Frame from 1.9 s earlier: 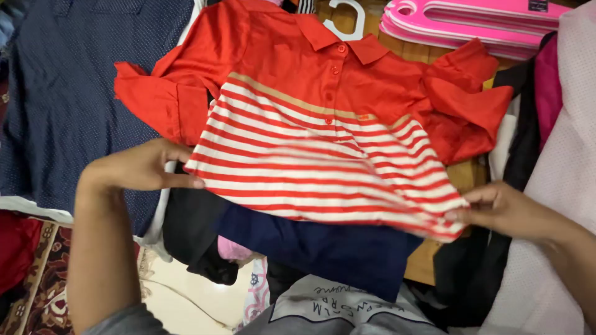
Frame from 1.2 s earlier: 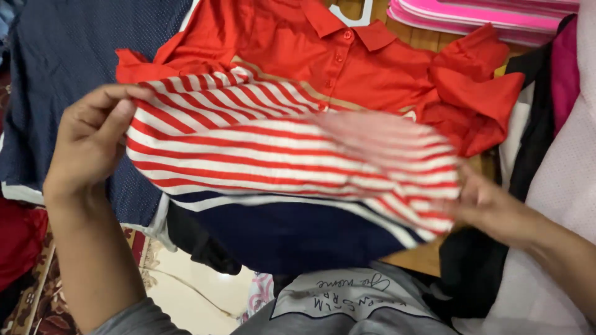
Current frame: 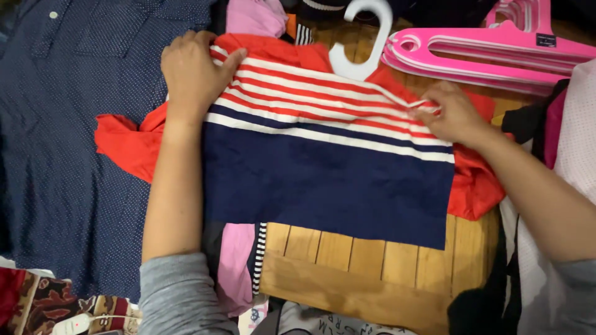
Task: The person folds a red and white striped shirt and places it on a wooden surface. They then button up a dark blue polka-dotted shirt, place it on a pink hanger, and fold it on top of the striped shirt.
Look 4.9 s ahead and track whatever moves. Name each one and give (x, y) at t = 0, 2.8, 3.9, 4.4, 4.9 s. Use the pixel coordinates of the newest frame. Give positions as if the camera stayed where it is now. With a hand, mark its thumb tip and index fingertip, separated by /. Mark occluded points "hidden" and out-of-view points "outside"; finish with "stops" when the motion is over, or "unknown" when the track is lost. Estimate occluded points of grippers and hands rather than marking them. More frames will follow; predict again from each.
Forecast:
red and white striped polo shirt: (326, 130) outside outside outside outside
white plastic hanger: (359, 51) hidden outside outside outside
left hand: (244, 50)/(213, 43) (588, 120)/(548, 126) (565, 119)/(557, 129) outside outside
right hand: (410, 115)/(421, 104) outside outside outside unknown

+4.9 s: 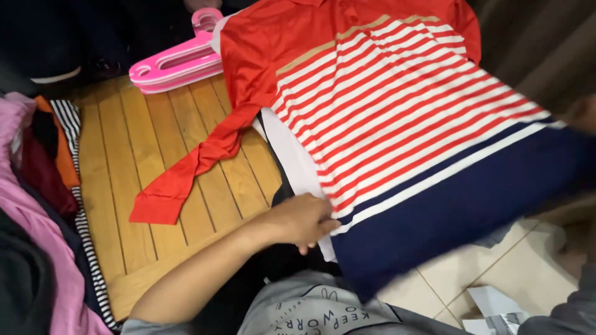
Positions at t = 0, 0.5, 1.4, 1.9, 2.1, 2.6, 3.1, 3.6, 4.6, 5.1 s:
red and white striped polo shirt: (400, 126) (382, 104) (368, 100) (374, 120) (374, 120) (385, 79) (363, 85) (357, 75) (349, 65) (346, 61)
left hand: (339, 218)/(328, 228) (340, 56)/(332, 32) outside outside outside outside (353, 19)/(372, 0) outside/(331, 3) (244, 86)/(249, 75) outside

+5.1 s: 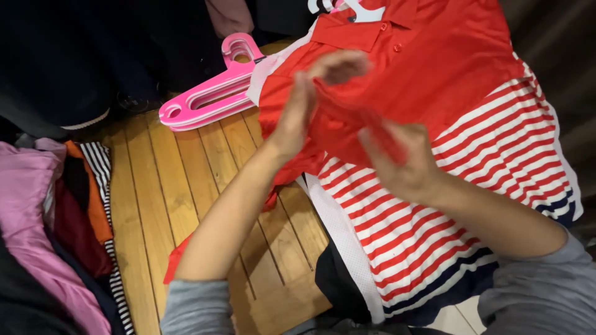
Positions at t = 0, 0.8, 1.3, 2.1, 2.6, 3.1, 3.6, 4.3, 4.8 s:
red and white striped polo shirt: (428, 154) (413, 150) (415, 153) (405, 146) (363, 149) (371, 141) (286, 167) (383, 155) (425, 146)
left hand: (297, 73)/(362, 59) (387, 77)/(375, 72) (414, 70)/(402, 65) (240, 208)/(236, 187) (118, 214)/(111, 186) (160, 183)/(138, 190) (114, 182)/(93, 187) (284, 184)/(276, 175) (319, 63)/(310, 65)
right hand: (363, 134)/(374, 152) (514, 35)/(517, 19) (431, 64)/(442, 45) (283, 191)/(274, 171) (258, 168)/(243, 164) (279, 232)/(278, 227) (175, 222)/(143, 174) unknown

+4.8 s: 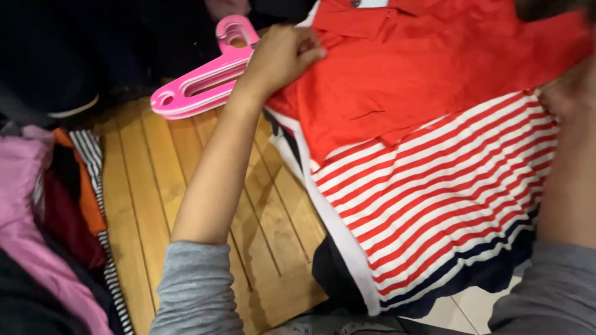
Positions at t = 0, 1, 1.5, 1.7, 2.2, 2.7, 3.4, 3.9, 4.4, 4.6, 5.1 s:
red and white striped polo shirt: (428, 140) (415, 143) (389, 126) (400, 122) (430, 161) (441, 205) (434, 188) (375, 247) outside stops
white plastic hanger: (372, 4) (372, 4) outside outside hidden hidden hidden hidden hidden hidden hidden
left hand: (324, 52)/(315, 54) (324, 48)/(305, 29) (314, 11)/outside (303, 30)/(288, 25) (332, 150)/(309, 111) (336, 195)/(314, 180) (349, 222)/(346, 225) (364, 264)/(355, 271) (158, 202)/(161, 198) (25, 225)/(17, 222) outside
right hand: outside/(562, 3) (419, 26)/(418, 13) unknown

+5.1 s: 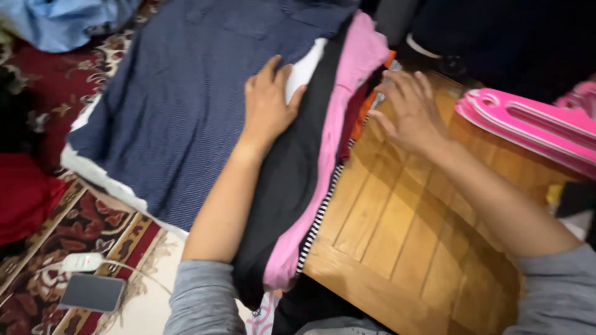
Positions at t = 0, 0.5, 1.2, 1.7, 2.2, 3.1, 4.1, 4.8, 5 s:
dark blue polka-dotted shirt: (191, 107) (187, 81) (200, 54) (223, 69) (300, 135) (373, 225) stops
left hand: (303, 88)/(290, 66) (236, 70)/(237, 50) (205, 81)/(211, 77) (162, 148)/(169, 118) (315, 239)/(349, 212) (430, 166)/(427, 150) (441, 136)/(437, 136) (440, 145)/(437, 141) (439, 142)/(436, 138)
right hand: (371, 113)/(378, 89) (280, 65)/(279, 29) outside (334, 43)/(322, 27) (450, 147)/(432, 137) (452, 180)/(448, 161) (452, 144)/(454, 135) (451, 151)/(453, 143) (449, 148)/(451, 138)

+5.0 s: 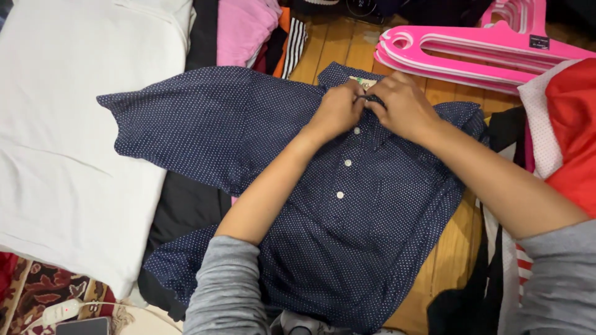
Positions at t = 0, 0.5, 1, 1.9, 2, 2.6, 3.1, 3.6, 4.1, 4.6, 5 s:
left hand: (363, 100)/(361, 96) (369, 114)/(362, 107) (358, 126)/(358, 119) (355, 122)/(358, 119) (352, 124)/(356, 119) (358, 111)/(360, 107) (336, 109)/(350, 115) (349, 145)/(346, 141) (341, 147)/(340, 142) (339, 140)/(340, 136) (336, 144)/(341, 129)
right hand: (371, 107)/(370, 96) (377, 95)/(378, 88) (371, 112)/(366, 106) (357, 129)/(366, 123) (356, 128)/(365, 123) (365, 125)/(365, 115) (355, 152)/(350, 136) (352, 143)/(348, 137) (349, 143)/(347, 137) (345, 145)/(350, 139) (368, 160)/(367, 153)

